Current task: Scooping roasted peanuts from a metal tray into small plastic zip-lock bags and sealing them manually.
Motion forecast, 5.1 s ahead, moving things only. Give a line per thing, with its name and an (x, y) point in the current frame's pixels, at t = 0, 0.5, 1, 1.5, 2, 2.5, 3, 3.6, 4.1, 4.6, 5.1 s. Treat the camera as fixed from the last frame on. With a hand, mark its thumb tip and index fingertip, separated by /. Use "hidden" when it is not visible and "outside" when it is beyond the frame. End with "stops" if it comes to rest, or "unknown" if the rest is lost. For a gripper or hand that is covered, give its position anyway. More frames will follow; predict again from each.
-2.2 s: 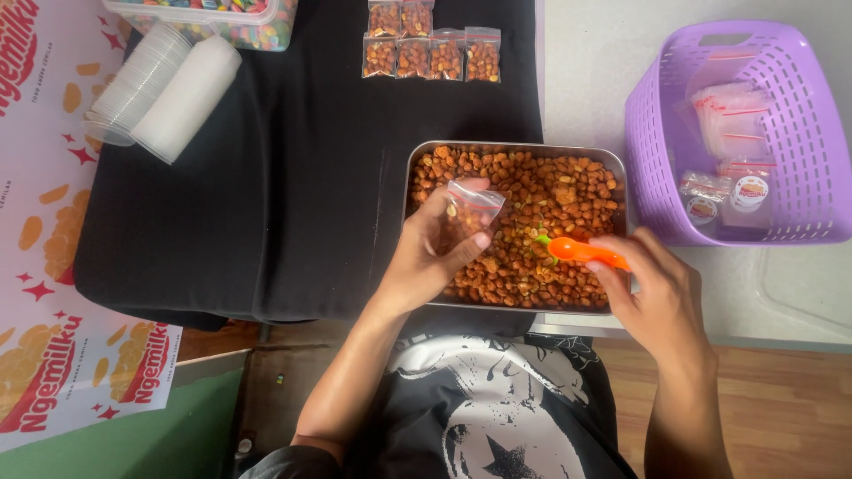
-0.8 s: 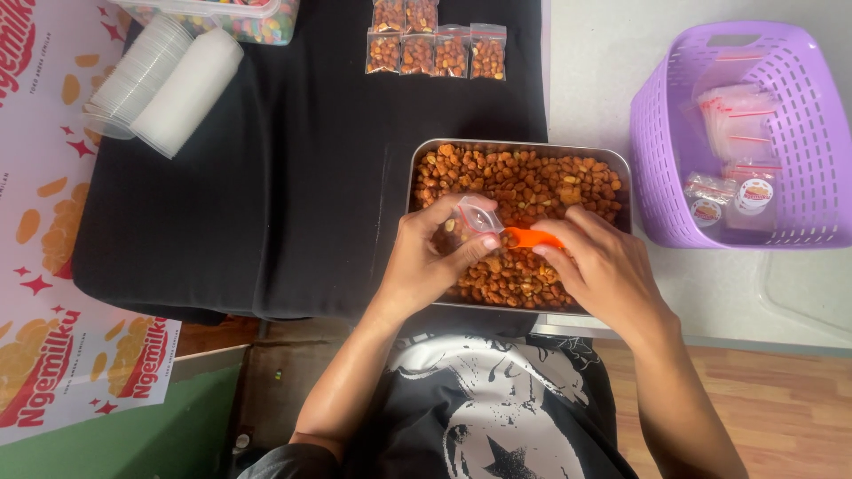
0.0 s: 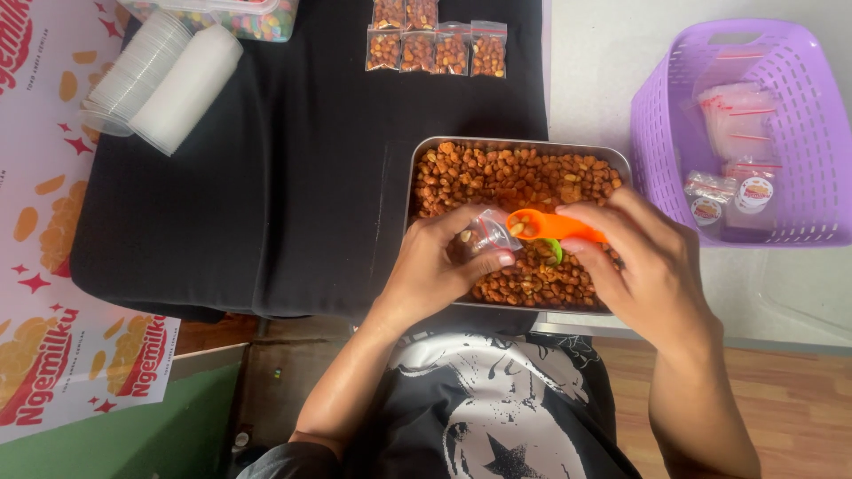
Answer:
orange plastic measuring scoop: (549, 226) (528, 230) (533, 226) (608, 227) (610, 269) (584, 264) stops
small zip-lock bag of peanuts: (483, 236) (487, 241) (490, 236) (480, 224) (485, 227) (487, 227) (523, 261) (543, 242) (547, 238) (547, 243) (545, 248)
left hand: (515, 261)/(509, 224) (517, 265)/(507, 228) (516, 265)/(512, 216) (493, 245)/(499, 212) (493, 240)/(502, 225) (493, 239)/(507, 216) (542, 267)/(547, 244) (537, 275)/(537, 228) (535, 270)/(536, 222) (542, 271)/(541, 231) (538, 265)/(538, 245)
right hand: (568, 236)/(564, 210) (556, 231)/(549, 215) (562, 230)/(552, 216) (627, 239)/(629, 215) (614, 282)/(618, 257) (624, 282)/(638, 244) (544, 270)/(549, 245) (529, 263)/(541, 245) (529, 270)/(543, 245) (540, 264)/(545, 254) (540, 261)/(541, 247)

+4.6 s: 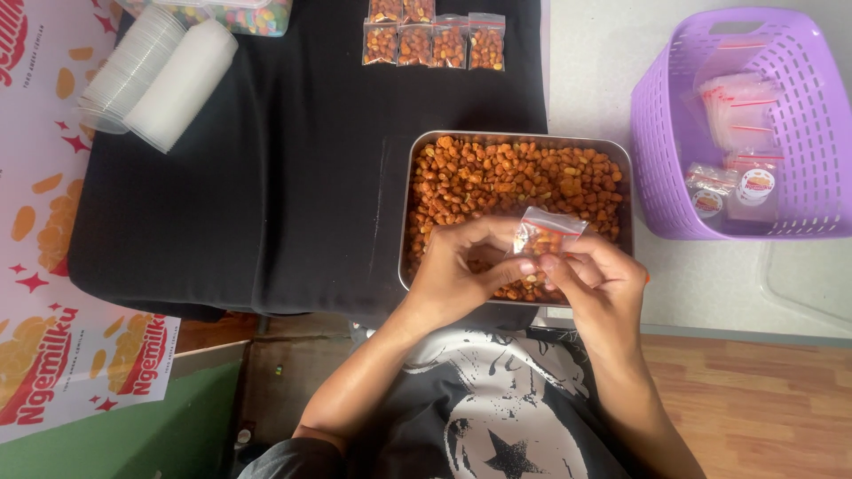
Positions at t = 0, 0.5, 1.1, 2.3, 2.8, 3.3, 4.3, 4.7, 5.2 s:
small zip-lock bag of peanuts: (546, 238) (544, 242) (542, 254) (545, 268) (542, 269) (547, 270) (540, 273) (537, 274) (534, 260)
left hand: (541, 266)/(540, 225) (537, 260)/(537, 240) (541, 263)/(545, 230) (529, 251)/(533, 253) (528, 256)/(531, 262) (538, 261)/(542, 261) (527, 258)/(528, 268) (524, 256)/(525, 267) (507, 249)/(508, 249)
right hand: (539, 259)/(544, 249) (539, 256)/(540, 242) (551, 251)/(553, 237) (526, 256)/(549, 227) (539, 261)/(563, 259) (542, 257)/(581, 272) (562, 270)/(607, 304) (568, 273)/(620, 305) (547, 280)/(587, 252)

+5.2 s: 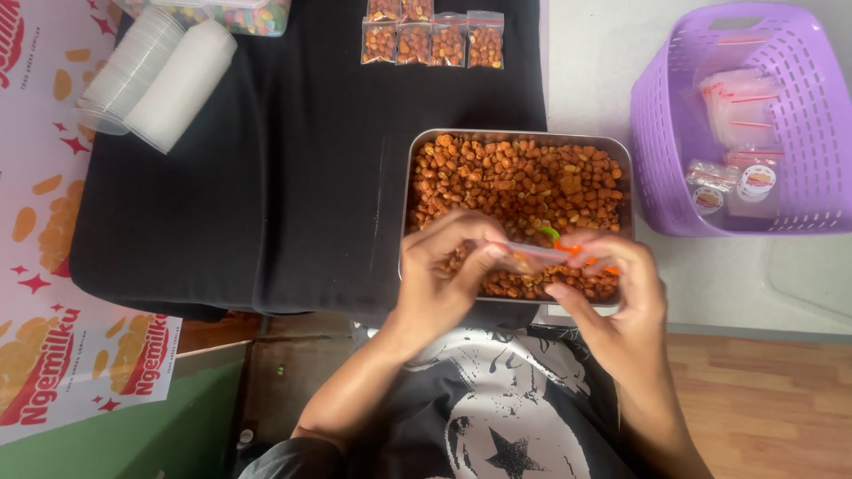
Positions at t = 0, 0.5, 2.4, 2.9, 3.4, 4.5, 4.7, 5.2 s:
small zip-lock bag of peanuts: (534, 257) (565, 239) hidden hidden (464, 3) hidden hidden hidden
small zip-lock bag with round sticker: (708, 194) (708, 194) (708, 194) (708, 194) (708, 194) (708, 191) (730, 172) (740, 141)
left hand: (506, 246)/(508, 247) (534, 263)/(521, 198) unknown
right hand: (547, 277)/(587, 249) (569, 276)/(593, 253) (699, 280)/(690, 285) (699, 281)/(690, 286) (697, 281)/(690, 286) (746, 175)/(723, 185) (759, 167)/(720, 166) (777, 138)/(750, 129)

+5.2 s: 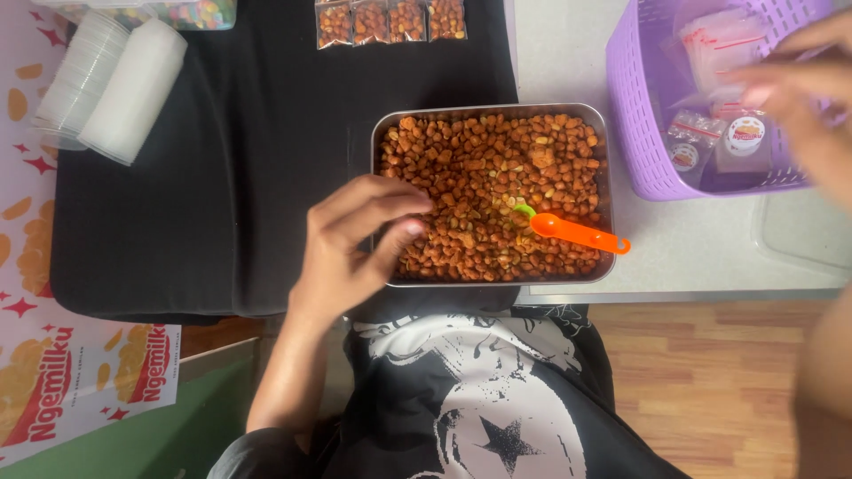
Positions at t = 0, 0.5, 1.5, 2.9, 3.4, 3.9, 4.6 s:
small zip-lock bag with round sticker: (712, 96) (518, 266) (520, 257) (493, 268) (496, 261) (490, 270) (490, 268)
left hand: (425, 225)/(432, 211) (511, 259)/(519, 245) (512, 256)/(512, 252) (529, 287)/(518, 262) (514, 261)/(534, 237) (495, 267)/(512, 249) (507, 264)/(496, 252)
right hand: (753, 89)/(723, 81) (512, 274)/(534, 254) (511, 256)/(533, 227) (517, 259)/(507, 269) (508, 264)/(512, 257) (495, 277)/(490, 270) (498, 277)/(491, 271)

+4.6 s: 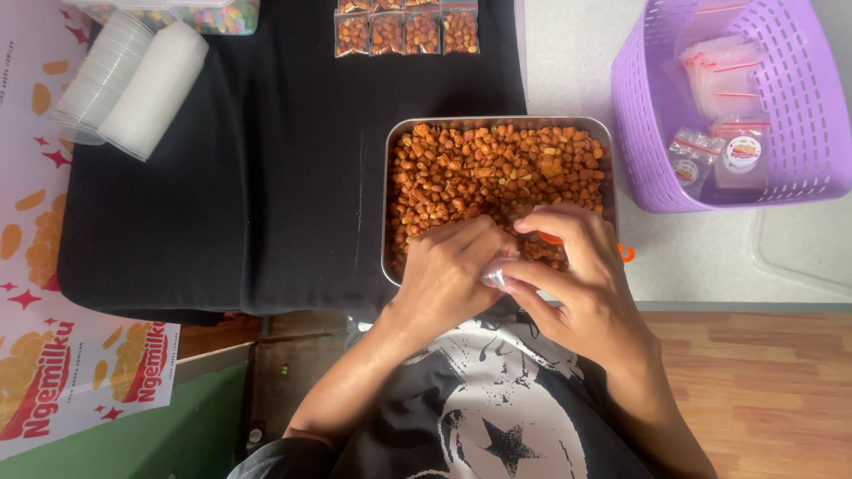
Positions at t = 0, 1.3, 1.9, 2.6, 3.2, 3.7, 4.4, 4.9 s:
orange plastic measuring scoop: (566, 241) (566, 241) (573, 238) (522, 218) (535, 180) (491, 196) (487, 198) (480, 215)
small zip-lock bag with round sticker: (498, 270) (438, 230) (418, 214) (429, 223) (419, 214) (421, 211) (423, 212) (441, 228)
left hand: (514, 266)/(504, 254) (484, 257)/(446, 231) (430, 238)/(427, 214) (458, 254)/(444, 197) (448, 242)/(441, 191) (444, 246)/(435, 177) (449, 238)/(435, 177) (470, 252)/(461, 194)
right hand: (506, 278)/(500, 272) (615, 239)/(624, 221) (617, 247)/(619, 239) (540, 222)/(532, 210) (556, 179)/(554, 184) (507, 198)/(505, 199) (516, 205)/(505, 190) (496, 221)/(485, 207)

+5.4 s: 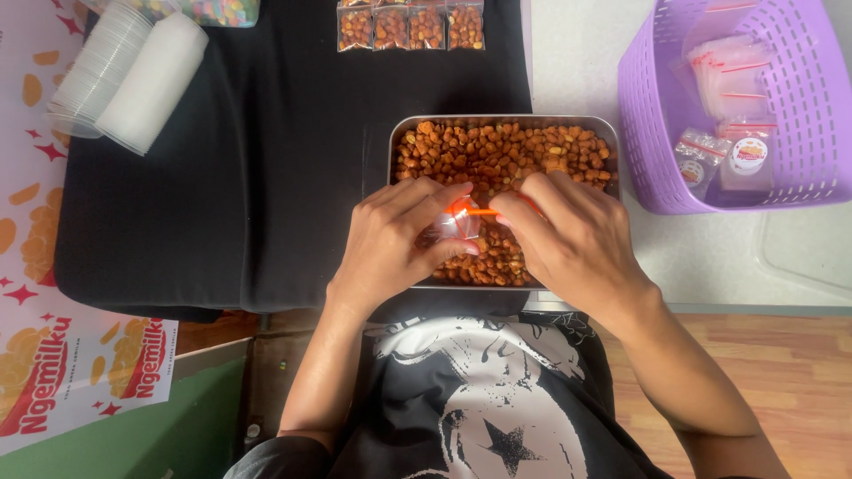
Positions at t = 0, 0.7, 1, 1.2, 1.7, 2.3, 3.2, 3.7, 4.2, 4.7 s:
orange plastic measuring scoop: (485, 212) (528, 186) (522, 203) (532, 210) (604, 233) (560, 253) (536, 231) (534, 227) (526, 231) (504, 239)
small zip-lock bag with round sticker: (453, 225) (391, 188) (389, 181) (400, 176) (416, 193) (421, 195) (423, 197) (441, 211) (463, 232) (475, 250)
left hand: (482, 249)/(471, 188) (364, 185)/(414, 141) (357, 167)/(410, 133) (412, 197)/(411, 142) (446, 218)/(431, 157) (449, 217)/(438, 165) (451, 224)/(440, 167) (467, 240)/(461, 181) (490, 267)/(489, 203) (501, 273)/(506, 213)
right hand: (509, 207)/(489, 204) (549, 199)/(541, 176) (545, 209)/(534, 192) (556, 217)/(547, 197) (627, 246)/(618, 225) (578, 257)/(572, 247) (551, 238)/(546, 222) (557, 234)/(552, 217) (550, 237)/(545, 217) (522, 240)/(515, 229)

